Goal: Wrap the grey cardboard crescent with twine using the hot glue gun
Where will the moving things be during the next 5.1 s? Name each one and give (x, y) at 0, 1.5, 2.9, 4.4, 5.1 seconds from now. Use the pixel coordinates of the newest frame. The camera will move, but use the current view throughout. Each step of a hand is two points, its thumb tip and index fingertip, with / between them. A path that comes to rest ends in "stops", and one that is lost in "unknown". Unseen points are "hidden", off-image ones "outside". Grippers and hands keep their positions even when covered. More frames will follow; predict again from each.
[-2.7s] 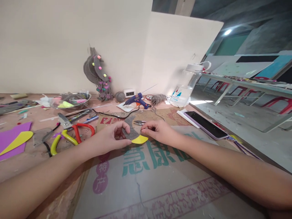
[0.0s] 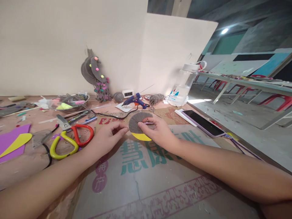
twine-wrapped grey and yellow crescent: (135, 129) (135, 129) (127, 131) stops
pink utility knife: (148, 123) hidden (143, 121) (131, 134) (134, 134)
left hand: (128, 128)/(128, 133) (126, 128)/(129, 121) (124, 124)/(122, 130) stops
right hand: (139, 123)/(140, 126) (138, 123)/(138, 128) (146, 123)/(142, 121) (139, 136)/(134, 131) (139, 136)/(134, 133)

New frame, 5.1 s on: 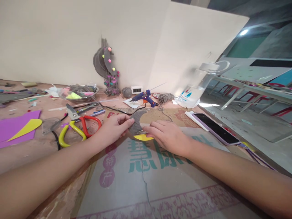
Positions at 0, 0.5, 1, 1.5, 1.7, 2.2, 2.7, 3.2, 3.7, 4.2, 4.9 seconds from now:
twine-wrapped grey and yellow crescent: (136, 127) (136, 124) (136, 124) (137, 123) (137, 123) (136, 124) (134, 121) (135, 123) (136, 118) (134, 115) (130, 110)
blue hot glue gun: (143, 96) (143, 96) (143, 96) (143, 96) (143, 96) (143, 96) (143, 96) (143, 96) (145, 95) (157, 90) (169, 119)
pink utility knife: (147, 133) (157, 111) (153, 114) stops
left hand: (135, 120)/(133, 126) (134, 118)/(132, 125) (135, 118)/(131, 125) (135, 119)/(132, 126) (135, 119)/(132, 126) (135, 120)/(129, 128) (132, 116)/(129, 124) (133, 118)/(136, 115) (137, 126)/(136, 123) (134, 126)/(136, 122) (131, 123)/(134, 121)
right hand: (150, 135)/(144, 131) (161, 114)/(155, 107) (152, 121)/(147, 121) (148, 130)/(149, 134) (148, 131)/(149, 135) (150, 126)/(150, 131) (155, 127)/(157, 130) (165, 108)/(164, 107) (147, 101)/(148, 96) (154, 99)/(156, 101) (163, 125)/(159, 124)

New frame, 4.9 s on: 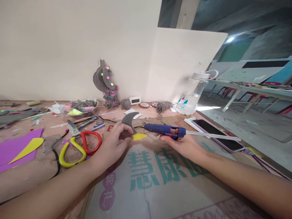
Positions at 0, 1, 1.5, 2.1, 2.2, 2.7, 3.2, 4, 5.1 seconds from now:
twine-wrapped grey and yellow crescent: (128, 123) (127, 122) (128, 122) (127, 122) (127, 122) (127, 122) (128, 123) (127, 123) (132, 130)
blue hot glue gun: (166, 130) (163, 136) (163, 136) (162, 136) (162, 136) (162, 135) (172, 109) (144, 107) (145, 107)
left hand: (129, 136)/(132, 133) (129, 136)/(131, 133) (129, 136)/(132, 133) (129, 136)/(132, 133) (129, 136)/(131, 133) (129, 137)/(132, 133) (130, 136)/(131, 132) (131, 135)/(131, 131) (134, 141)/(134, 135)
right hand: (161, 136)/(158, 135) (159, 140)/(159, 139) (158, 140)/(160, 140) (158, 141)/(160, 140) (158, 141)/(160, 140) (158, 140)/(157, 138) (167, 113)/(164, 121) (147, 112)/(149, 107) (149, 134)/(149, 137)

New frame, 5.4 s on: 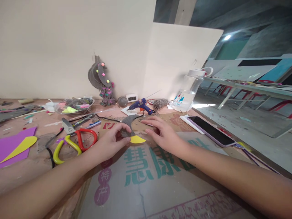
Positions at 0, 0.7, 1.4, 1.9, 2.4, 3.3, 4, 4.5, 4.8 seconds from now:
left hand: (129, 138)/(130, 133) (133, 142)/(132, 135) (133, 140)/(132, 134) (133, 137)/(130, 121) (132, 131)/(131, 134) (131, 130)/(126, 137) (130, 129)/(126, 136) (132, 134)/(128, 141) (129, 130)/(127, 136)
right hand: (146, 130)/(141, 124) (141, 138)/(141, 140) (144, 131)/(142, 128) (141, 139)/(145, 141) (141, 150)/(145, 152) (161, 152)/(154, 151) (181, 169)/(168, 158) (139, 136)/(140, 142) (150, 119)/(147, 116)

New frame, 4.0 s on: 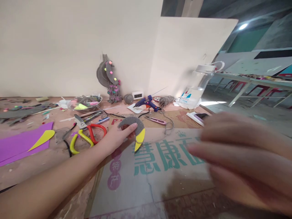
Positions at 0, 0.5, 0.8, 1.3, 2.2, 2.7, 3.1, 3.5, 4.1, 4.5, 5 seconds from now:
blue hot glue gun: (146, 102) (146, 102) (146, 102) (147, 102) (172, 117) (164, 133) (162, 135) (162, 135) (161, 135) (161, 134) (163, 133)
left hand: (139, 124)/(134, 131) (140, 129)/(136, 136) (137, 125)/(135, 131) (137, 124)/(135, 131) (133, 121)/(131, 127) (134, 123)/(132, 128) stops
right hand: (190, 158)/(178, 148) (147, 131)/(147, 137) (157, 115)/(154, 113) (148, 108)/(149, 102) (163, 125)/(164, 126) (157, 139)/(162, 136) (155, 141)/(160, 136) (156, 140)/(160, 138) (154, 141)/(162, 139) (155, 141)/(161, 139) (157, 139)/(163, 136)

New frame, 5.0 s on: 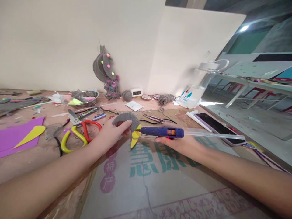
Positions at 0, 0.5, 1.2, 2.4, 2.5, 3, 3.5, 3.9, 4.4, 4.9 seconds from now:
blue hot glue gun: (162, 132) (163, 129) (164, 127) (166, 126) (166, 127) (165, 127) (165, 127) (165, 126) (176, 102) (145, 96)
right hand: (155, 138)/(162, 136) (157, 135)/(156, 129) (159, 132)/(158, 129) (160, 131)/(161, 130) (160, 131)/(161, 129) (159, 132)/(159, 128) (159, 131)/(158, 128) (158, 130)/(158, 128) (170, 106)/(164, 115) (144, 99)/(145, 99)

